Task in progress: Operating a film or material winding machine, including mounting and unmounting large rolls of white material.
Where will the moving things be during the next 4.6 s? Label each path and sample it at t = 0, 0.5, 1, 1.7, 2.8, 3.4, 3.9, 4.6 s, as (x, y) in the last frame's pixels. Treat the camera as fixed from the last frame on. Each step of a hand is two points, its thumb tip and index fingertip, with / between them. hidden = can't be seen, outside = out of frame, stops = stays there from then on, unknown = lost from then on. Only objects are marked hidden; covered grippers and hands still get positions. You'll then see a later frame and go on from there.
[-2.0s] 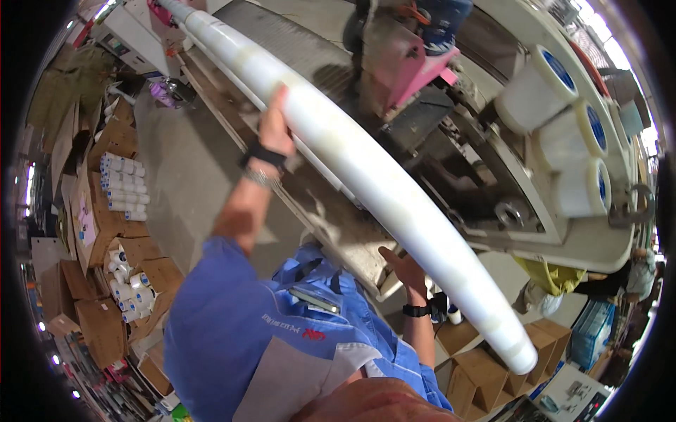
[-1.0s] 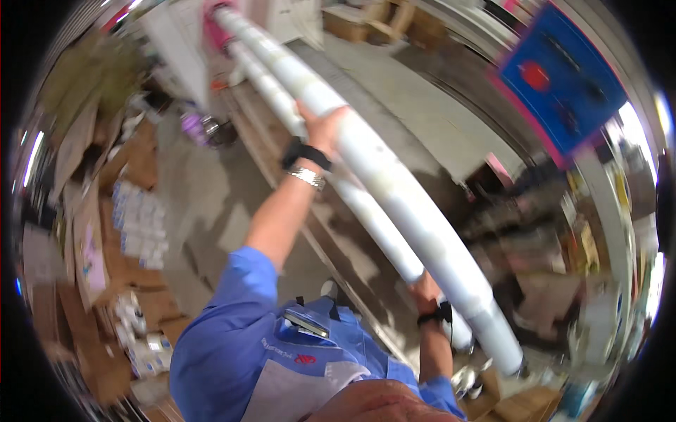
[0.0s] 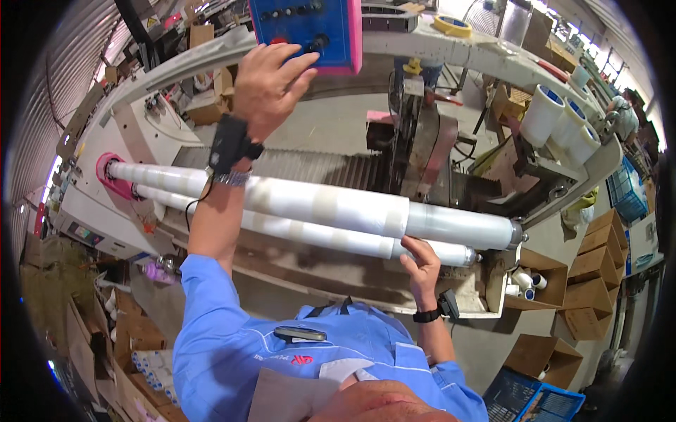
left hand: (308, 72)/(308, 54) (305, 4)/(310, 3) (289, 58)/(296, 47) (299, 61)/(308, 43) (341, 190)/(337, 187) (346, 177)/(338, 178) (342, 177)/(334, 177) (299, 100)/(309, 100)
right hand: (407, 258)/(409, 241) (419, 322)/(420, 323) (459, 332)/(472, 315) (438, 323)/(449, 321) (423, 364)/(421, 365) (414, 381)/(411, 383) (417, 370)/(416, 371) (411, 383)/(410, 384)

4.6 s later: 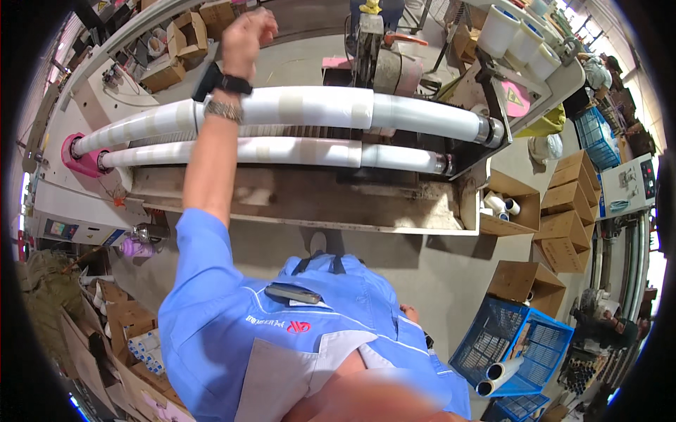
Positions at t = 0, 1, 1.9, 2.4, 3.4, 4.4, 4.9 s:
left hand: (261, 15)/(271, 16) outside outside outside outside/(265, 33) (351, 214)/(352, 235) (289, 216)/(307, 252)
right hand: (400, 309)/(399, 311) (392, 309)/(387, 311) (396, 315)/(393, 316) (391, 310)/(388, 310) (408, 236)/(406, 233) (329, 252)/(324, 233) (292, 246)/(293, 232)

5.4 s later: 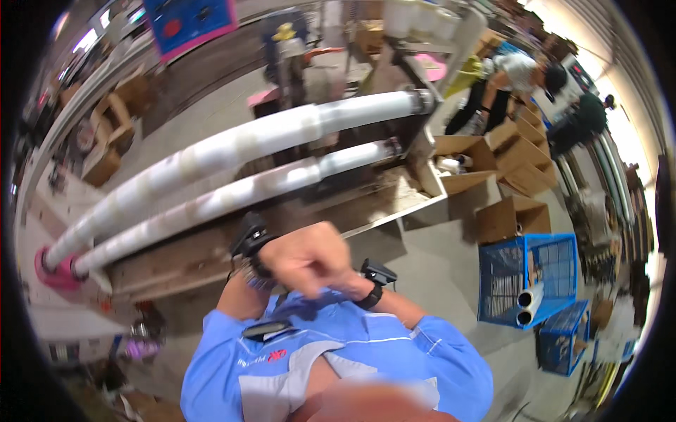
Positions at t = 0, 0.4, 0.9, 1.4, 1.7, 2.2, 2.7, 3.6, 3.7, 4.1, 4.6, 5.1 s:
left hand: (324, 304)/(315, 278) (345, 196)/(325, 195) (327, 218)/(319, 219) (355, 208)/(344, 227) (334, 172)/(341, 191) (322, 164)/(330, 182) (327, 170)/(322, 181) (332, 202)/(316, 211) (331, 204)/(316, 211) (336, 204)/(321, 214) (331, 210)/(327, 213) (334, 221)/(336, 221)
right hand: (298, 266)/(295, 266) (324, 247)/(317, 242) (301, 274)/(295, 238) (304, 285)/(293, 250) (323, 251)/(319, 237) (310, 245)/(311, 235) (318, 244)/(321, 254) (324, 231)/(317, 235) (316, 235)/(310, 239) (320, 227)/(317, 232) (312, 230)/(309, 211) (308, 236)/(309, 221)

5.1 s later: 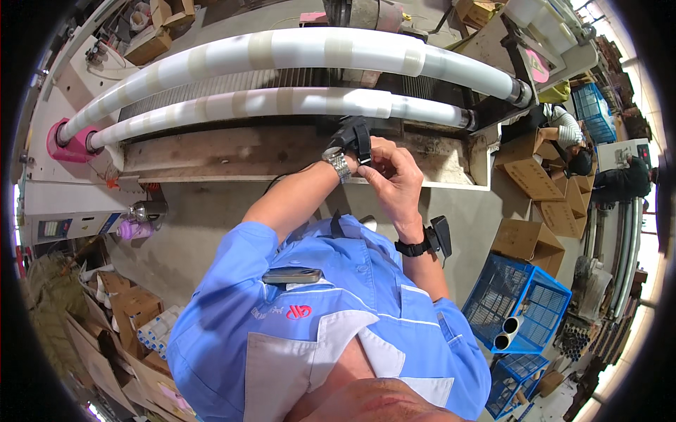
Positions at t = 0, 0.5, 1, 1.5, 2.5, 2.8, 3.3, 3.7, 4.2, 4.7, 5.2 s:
left hand: (392, 164)/(392, 165) (394, 188)/(394, 183) (387, 187)/(384, 183) (396, 154)/(377, 159) (388, 75)/(404, 103) (375, 66)/(396, 92) (370, 67)/(394, 94) (389, 77)/(408, 110) (406, 138)/(393, 137) (380, 191)/(379, 186) (396, 179)/(398, 180)
right hand: (367, 169)/(375, 154) (373, 174)/(377, 165) (371, 168)/(373, 157) (354, 181)/(368, 167) (360, 165)/(367, 154) (361, 162)/(368, 153) (348, 174)/(355, 168) (362, 179)/(370, 176) (377, 175)/(380, 165) (348, 175)/(356, 165) (360, 185)/(356, 175)

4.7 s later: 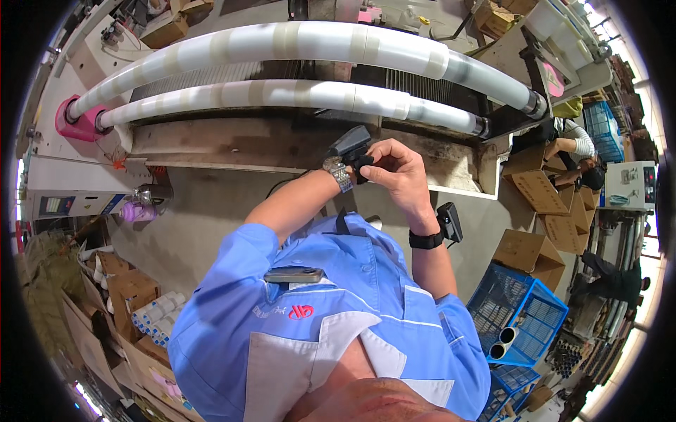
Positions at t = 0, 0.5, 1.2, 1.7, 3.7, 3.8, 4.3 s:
left hand: (393, 190)/(392, 185) (409, 179)/(411, 181) (405, 179)/(409, 180) (403, 171)/(400, 166) (276, 207)/(275, 198) (274, 209)/(273, 201) (248, 259)/(251, 260)
right hand: (364, 171)/(372, 161) (375, 182)/(372, 172) (375, 174)/(370, 169) (368, 175)/(375, 167) (299, 92)/(287, 107) (317, 83)/(299, 97) (325, 88)/(324, 82)

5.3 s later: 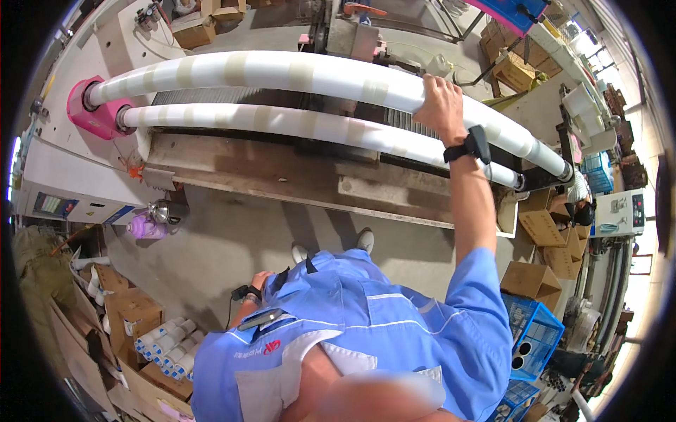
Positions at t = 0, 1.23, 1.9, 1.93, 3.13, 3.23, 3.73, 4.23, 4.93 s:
left hand: (272, 272)/(274, 273) (289, 258)/(290, 259) unknown
right hand: (423, 111)/(427, 77) (420, 90)/(428, 82) (423, 90)/(432, 81) (424, 91)/(432, 81) (371, 100)/(371, 68) (372, 100)/(372, 69) (359, 99)/(365, 64) (408, 98)/(398, 95) (383, 139)/(370, 138)

